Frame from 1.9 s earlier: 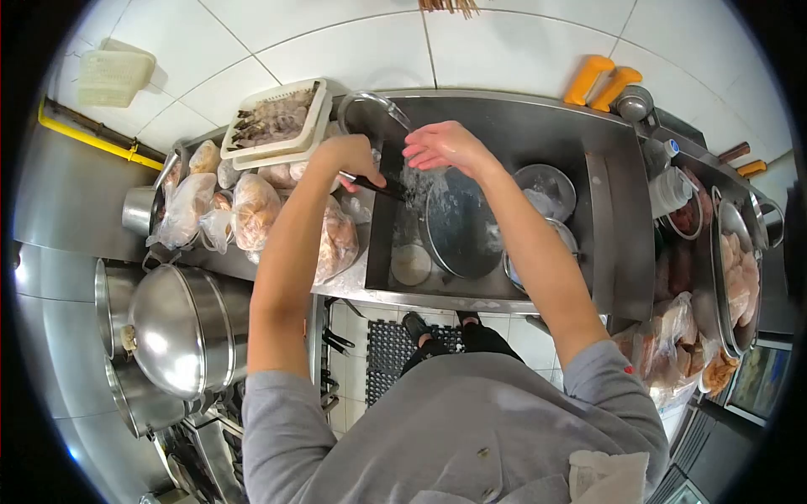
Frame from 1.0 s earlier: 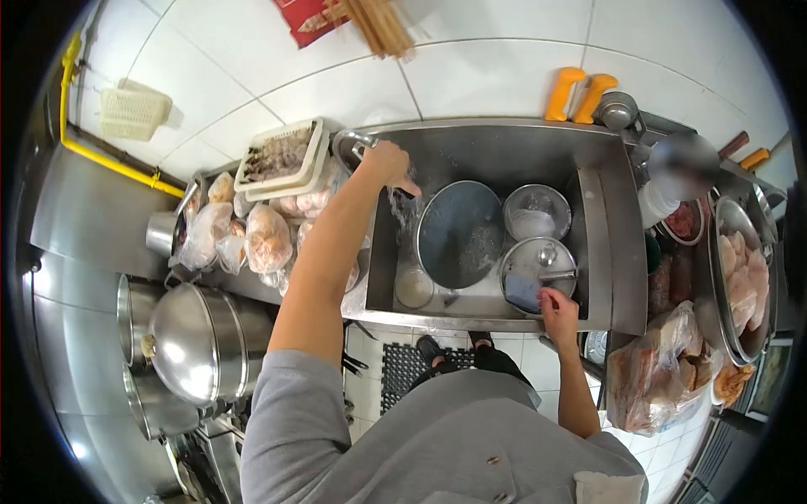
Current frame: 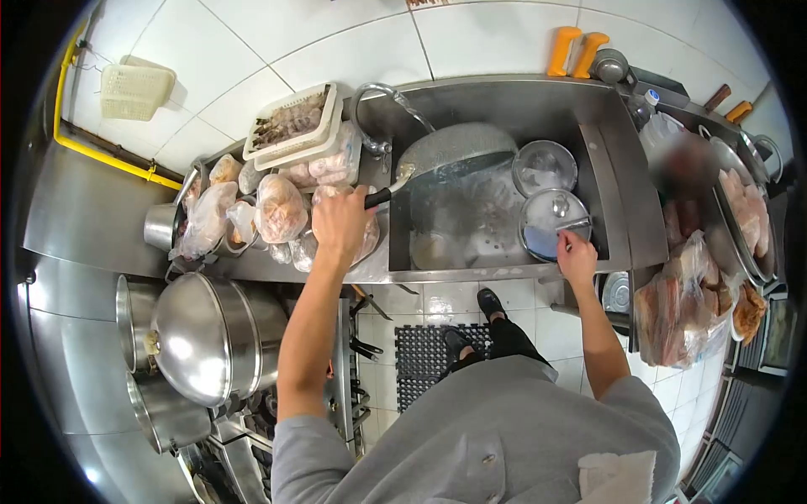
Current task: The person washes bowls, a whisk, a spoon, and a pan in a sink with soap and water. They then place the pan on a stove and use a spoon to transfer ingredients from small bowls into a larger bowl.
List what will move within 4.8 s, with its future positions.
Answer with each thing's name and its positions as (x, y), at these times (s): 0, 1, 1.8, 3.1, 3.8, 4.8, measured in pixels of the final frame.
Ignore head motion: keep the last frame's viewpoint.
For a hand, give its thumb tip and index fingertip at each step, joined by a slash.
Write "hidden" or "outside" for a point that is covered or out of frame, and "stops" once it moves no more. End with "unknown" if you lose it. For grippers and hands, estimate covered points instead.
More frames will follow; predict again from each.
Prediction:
gray frying pan with black handle: (456, 151) (455, 159) (378, 307) (284, 493) (275, 485) (275, 490)
left hand: (377, 211)/(358, 200) (392, 225)/(377, 212) (309, 464)/(308, 466) outside (299, 485)/(309, 484) outside
right hand: (564, 237)/(564, 234) (564, 238)/(564, 235) (559, 238)/(559, 233) (447, 372)/(447, 371) (349, 407)/(354, 406) outside

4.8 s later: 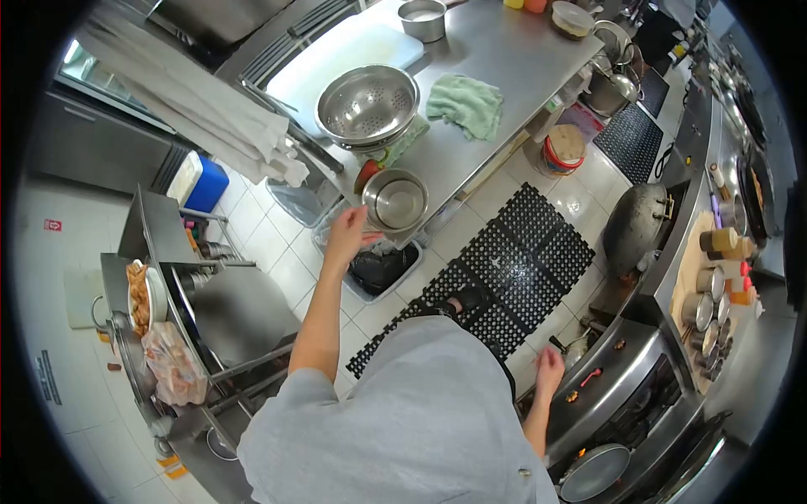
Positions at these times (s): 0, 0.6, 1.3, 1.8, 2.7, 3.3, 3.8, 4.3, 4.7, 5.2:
small steel bowl: (396, 202) (401, 202) (542, 291) (599, 437) (600, 486) (600, 487) (603, 497) outside (638, 457) (554, 323)
left hand: (364, 208)/(368, 212) (372, 209)/(373, 216) (522, 278)/(511, 282) (597, 423)/(591, 418) (435, 341)/(427, 342) (446, 335)/(440, 337) (446, 336)/(439, 337) (457, 281)/(453, 281) (547, 294)/(541, 291) (555, 309)/(550, 304)
right hand: (545, 351)/(543, 348) (470, 226)/(468, 225) (572, 310)/(570, 314) (602, 460)/(599, 463) (593, 501)/(589, 503) (599, 501)/outside outside outside (633, 475)/(633, 478) (574, 375)/(570, 372)

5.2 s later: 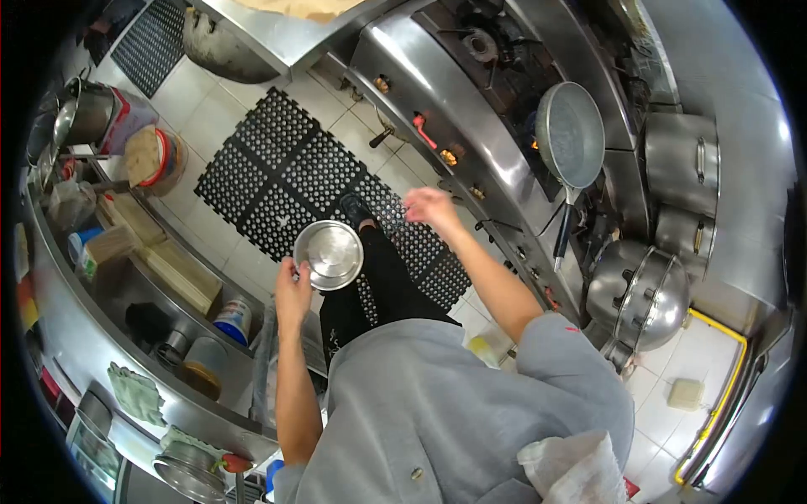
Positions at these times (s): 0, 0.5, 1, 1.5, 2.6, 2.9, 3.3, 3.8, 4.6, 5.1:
gray frying pan with black handle: (571, 135) (571, 135) (571, 135) (571, 135) (584, 140) (589, 143) stops
small steel bowl: (328, 255) (290, 302) (300, 301) (298, 304) (294, 279) (293, 283) (281, 267) (256, 283) (186, 435) (187, 438)
left hand: (305, 264)/(300, 268) (277, 315)/(275, 319) (288, 313)/(287, 318) (287, 317)/(286, 324) (281, 294)/(278, 298) (281, 300)/(278, 302) (263, 288)/(257, 288) (260, 303)/(262, 270) (209, 458)/(211, 446) (318, 363)/(319, 360)
right hand: (413, 195)/(407, 198) (454, 153)/(443, 156) (450, 150)/(444, 155) (445, 154)/(443, 160) (570, 235)/(578, 224) (577, 237)/(588, 226) (551, 201)/(553, 190) (423, 220)/(418, 209) (410, 164)/(405, 158) (446, 219)/(446, 221)

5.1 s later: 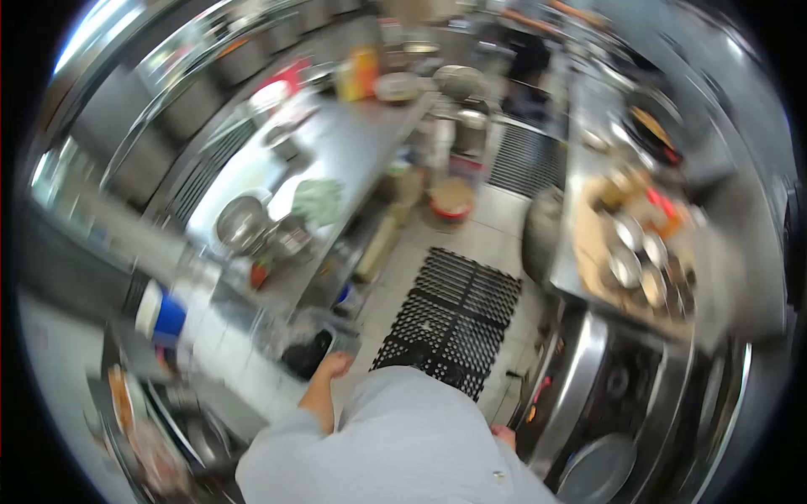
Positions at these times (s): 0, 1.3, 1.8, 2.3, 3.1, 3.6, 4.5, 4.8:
left hand: (351, 362)/(350, 363) (402, 351)/(401, 348) (341, 408)/(335, 412) (310, 448)/(317, 452) outside unknown
right hand: (490, 428)/(489, 428) outside (519, 497)/(496, 493) (450, 426)/(457, 423) (267, 416)/(270, 412) (278, 465)/(281, 461) (258, 458)/(263, 456) (267, 465)/(272, 463)

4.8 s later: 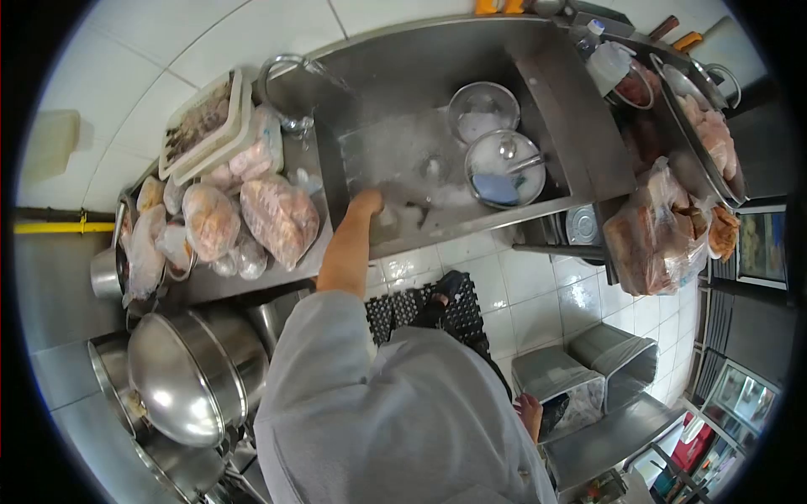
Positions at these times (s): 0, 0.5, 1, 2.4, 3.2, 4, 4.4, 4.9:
small white dish: (382, 220) (398, 129) (418, 144) (413, 112) (367, 135) (362, 115) (373, 101) (474, 177)
blue sponge: (496, 188) (496, 188) (456, 144) (426, 142) hidden (492, 175) stops
left hand: (377, 207)/(376, 202) (391, 130)/(385, 117) (405, 141)/(405, 130) (395, 97)/(397, 106) (360, 145)/(351, 148) (353, 124)/(349, 123) (311, 126)/(288, 120) (437, 160)/(442, 155)
right hand: (525, 395)/(522, 393) (516, 230)/(516, 221) (454, 151)/(460, 134) (438, 155)/(431, 151) (372, 122)/(375, 118) (351, 108)/(350, 111) (390, 88)/(377, 79) (491, 201)/(492, 176)

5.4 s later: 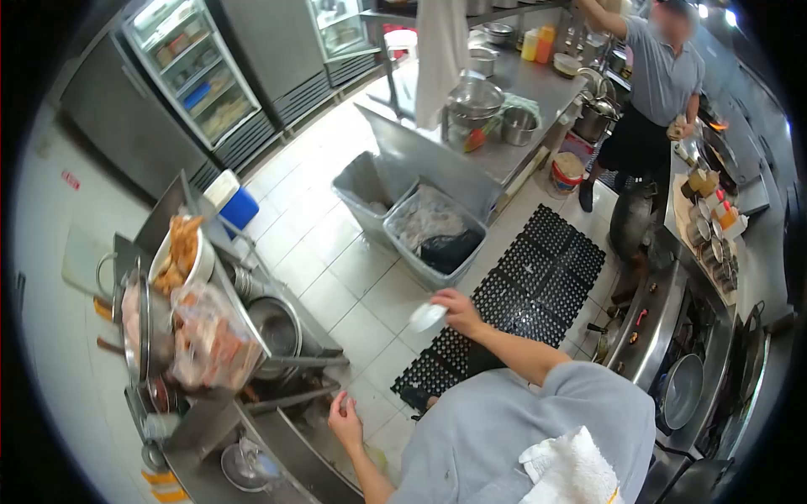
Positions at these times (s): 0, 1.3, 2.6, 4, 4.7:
small white dish: (427, 315) (521, 88) stops
left hand: (351, 402)/(347, 395) (424, 338)/(422, 339) (544, 250)/(537, 254) (583, 221)/(574, 224) (585, 223)/(575, 222)
right hand: (446, 312)/(433, 301) (586, 224)/(587, 225) (612, 307)/(604, 310) (620, 304)/(616, 308) (612, 314)/(607, 320)

